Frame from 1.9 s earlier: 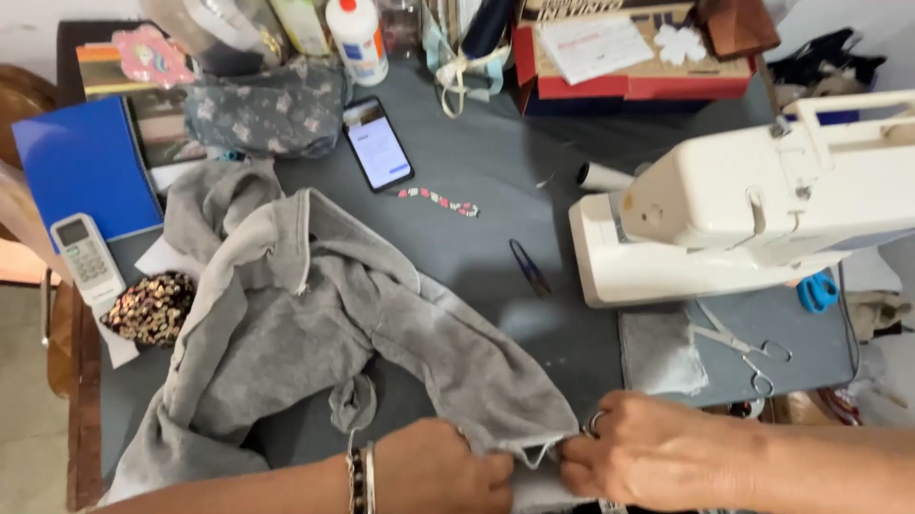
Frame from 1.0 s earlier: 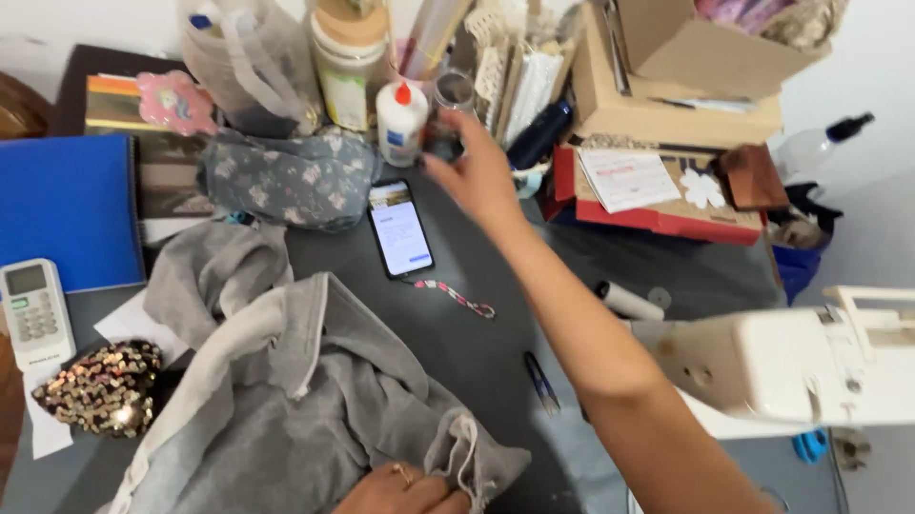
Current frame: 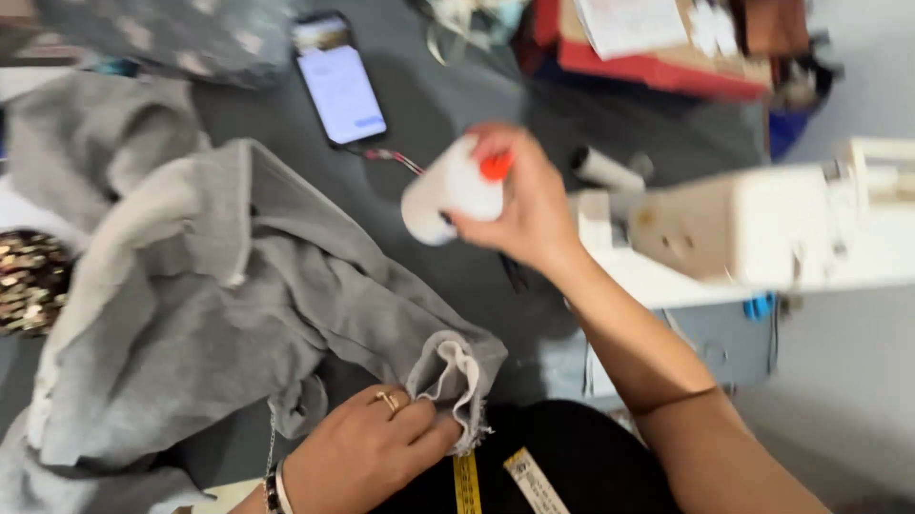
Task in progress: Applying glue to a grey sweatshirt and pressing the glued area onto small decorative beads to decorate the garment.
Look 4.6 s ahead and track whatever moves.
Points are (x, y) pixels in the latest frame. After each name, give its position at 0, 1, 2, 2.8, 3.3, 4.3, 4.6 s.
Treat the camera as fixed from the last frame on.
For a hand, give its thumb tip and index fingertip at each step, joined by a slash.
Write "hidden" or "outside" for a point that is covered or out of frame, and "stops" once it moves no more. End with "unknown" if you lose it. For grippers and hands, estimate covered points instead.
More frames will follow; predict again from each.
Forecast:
white glue bottle with orange cap: (452, 193) (489, 282) (489, 282) (465, 374) (473, 427) outside outside
grey sweatshirt: (200, 314) (312, 346) (273, 288) (314, 297) (308, 325) (353, 358) (342, 354)
left hand: (429, 429)/(447, 425) (488, 461)/(486, 462) (438, 335)/(436, 324) (472, 429)/(476, 349) (476, 489)/(506, 397) outside outside
right hand: (451, 218)/(479, 160) (551, 507)/(544, 484) (492, 348)/(505, 264) (519, 440)/(511, 347) (534, 504)/(534, 419) outside outside

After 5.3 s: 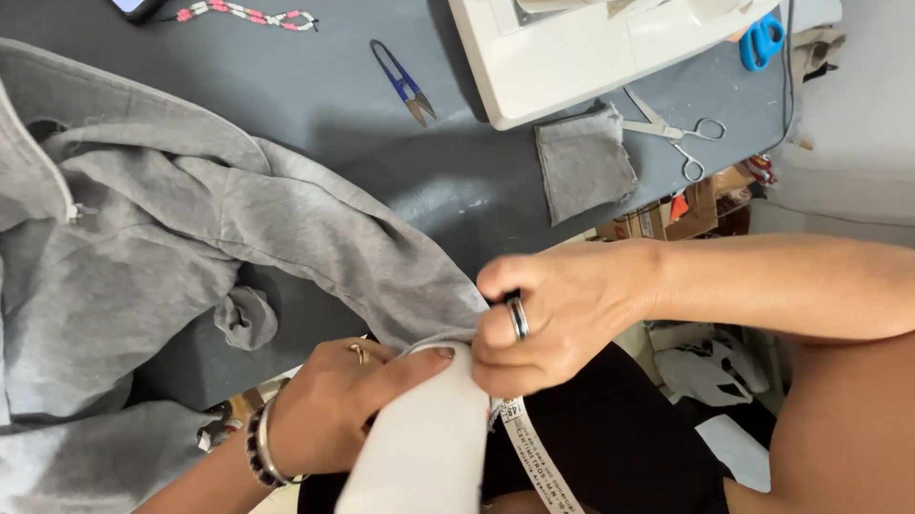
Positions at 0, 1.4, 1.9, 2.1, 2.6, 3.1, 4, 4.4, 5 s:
white glue bottle with orange cap: (422, 440) (498, 271) (527, 249) (522, 250) (519, 250) (516, 252) (517, 245) (524, 246) (525, 246)
grey sweatshirt: (172, 243) (219, 196) (228, 191) (232, 192) (232, 198) (227, 203) (224, 214) (223, 212) (230, 214)
left hand: (432, 420)/(445, 354) (459, 264)/(482, 221) (462, 253)/(493, 224) (464, 254)/(467, 228) (455, 228)/(457, 222) (460, 226)/(457, 221) (459, 243)/(459, 228) (472, 264)/(462, 241) (460, 255)/(459, 255)
right hand: (485, 361)/(495, 356) (487, 203)/(481, 200) (513, 199)/(505, 198) (505, 197)/(500, 198) (501, 196)/(495, 197) (484, 201)/(478, 202) (481, 200)/(481, 199) (483, 201)/(482, 206) (487, 205)/(484, 210)

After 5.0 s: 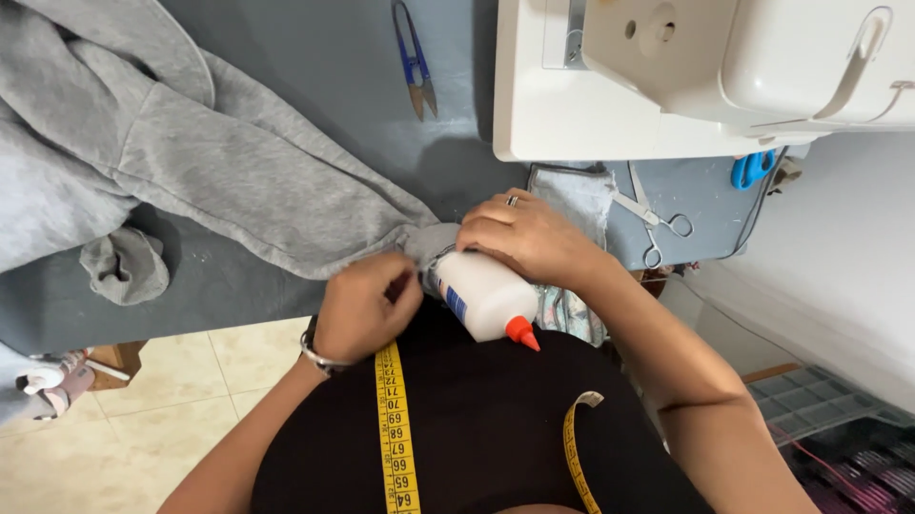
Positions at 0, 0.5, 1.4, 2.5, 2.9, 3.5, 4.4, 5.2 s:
white glue bottle with orange cap: (486, 296) (485, 297) (504, 288) (500, 286) (512, 283) (509, 299) stops
grey sweatshirt: (143, 143) (140, 135) (261, 192) (279, 188) (267, 161) (288, 174) stops
left hand: (414, 275)/(413, 273) (412, 266)/(410, 265) (420, 243)/(388, 259) (442, 287)/(441, 283) (455, 273)/(459, 261) (459, 285)/(459, 269) stops
right hand: (465, 244)/(459, 245) (442, 243)/(450, 247) (466, 246)/(455, 250) (492, 236)/(485, 235) (512, 237)/(505, 234) (480, 235)/(480, 233) (489, 257)/(485, 256) (489, 250)/(473, 244)

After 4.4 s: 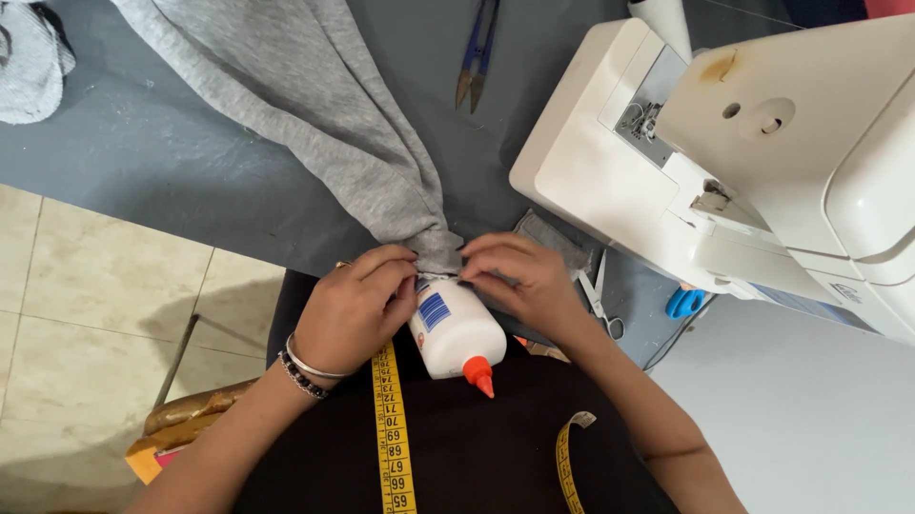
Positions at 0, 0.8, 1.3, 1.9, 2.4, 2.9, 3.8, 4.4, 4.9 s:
white glue bottle with orange cap: (456, 328) (459, 325) (454, 323) (454, 325) (454, 324) (453, 323) (445, 322) (417, 318) (386, 269)
grey sweatshirt: (293, 93) (294, 87) (294, 100) (296, 102) (293, 96) (284, 59) (351, 61) (323, 48) (278, 16)
left hand: (411, 281)/(416, 272) (410, 286)/(416, 276) (405, 290)/(419, 277) (405, 281)/(418, 271) (408, 288)/(413, 278) (401, 293)/(414, 277) (396, 302)/(424, 245) (433, 350)/(432, 279) (382, 314)/(369, 247)
right hand: (465, 274)/(461, 272) (470, 267)/(456, 253) (437, 252)/(436, 252) (454, 273)/(454, 267) (469, 281)/(469, 275) (486, 296)/(482, 282) (494, 289)/(478, 263) (461, 286)/(463, 283) (476, 240)/(465, 232)

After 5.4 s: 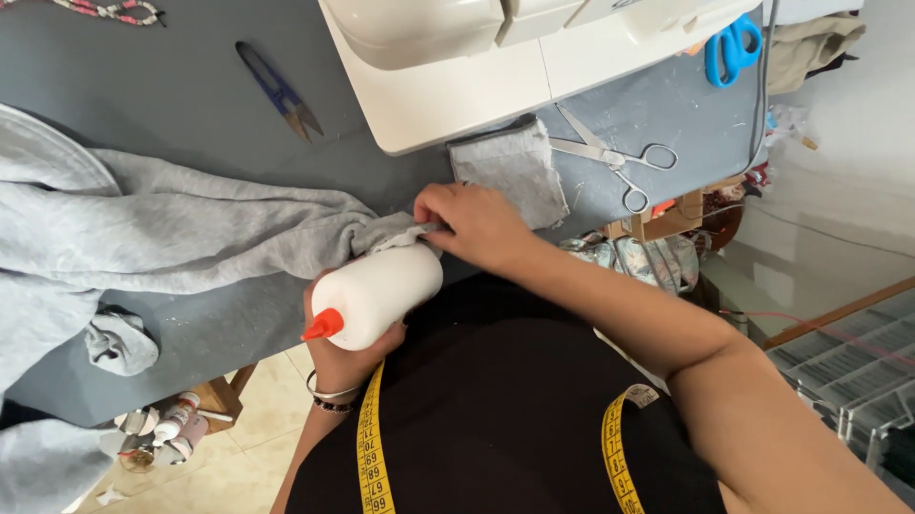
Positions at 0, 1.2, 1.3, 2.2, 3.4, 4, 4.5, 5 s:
white glue bottle with orange cap: (376, 293) (394, 268) (392, 275) (413, 267) (394, 269) (402, 268) (335, 226) (380, 271)
grey sweatshirt: (129, 228) (139, 225) (142, 230) (125, 239) (214, 249) (163, 256) (118, 261) (122, 249)
left hand: (404, 326)/(336, 275) (411, 267)/(371, 247) (418, 280)/(370, 253) (425, 274)/(368, 229) (394, 286)/(390, 279) (378, 292)/(375, 280) (340, 266)/(340, 255) (414, 289)/(411, 297)
right hand: (425, 237)/(424, 216) (445, 249)/(464, 265) (448, 245)/(454, 253) (427, 283)/(383, 208) (418, 304)/(377, 234) (427, 304)/(383, 232) (373, 284)/(307, 169) (417, 303)/(353, 225)

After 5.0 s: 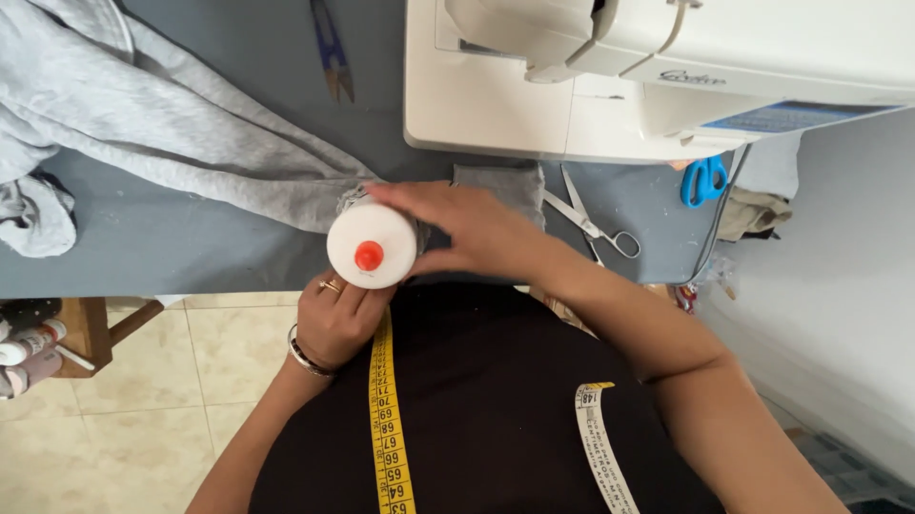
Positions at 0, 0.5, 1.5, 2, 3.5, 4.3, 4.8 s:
white glue bottle with orange cap: (373, 243) (391, 243) (403, 236) (410, 237) (430, 222) (431, 238) (397, 262)
grey sweatshirt: (143, 114) (183, 113) (171, 113) (153, 112) (36, 85) (62, 84) (52, 71)
left hand: (393, 275)/(385, 283) (386, 283)/(373, 289) (386, 276)/(380, 280) (384, 270)/(383, 269) (384, 250)/(402, 157) (380, 255)/(402, 188) (368, 215)/(386, 201)
right hand: (401, 281)/(375, 187) (434, 213)/(428, 203) (440, 214)/(436, 204) (447, 217)/(450, 217) (374, 264)/(380, 254) (344, 286)/(343, 284) (433, 227)/(429, 212)

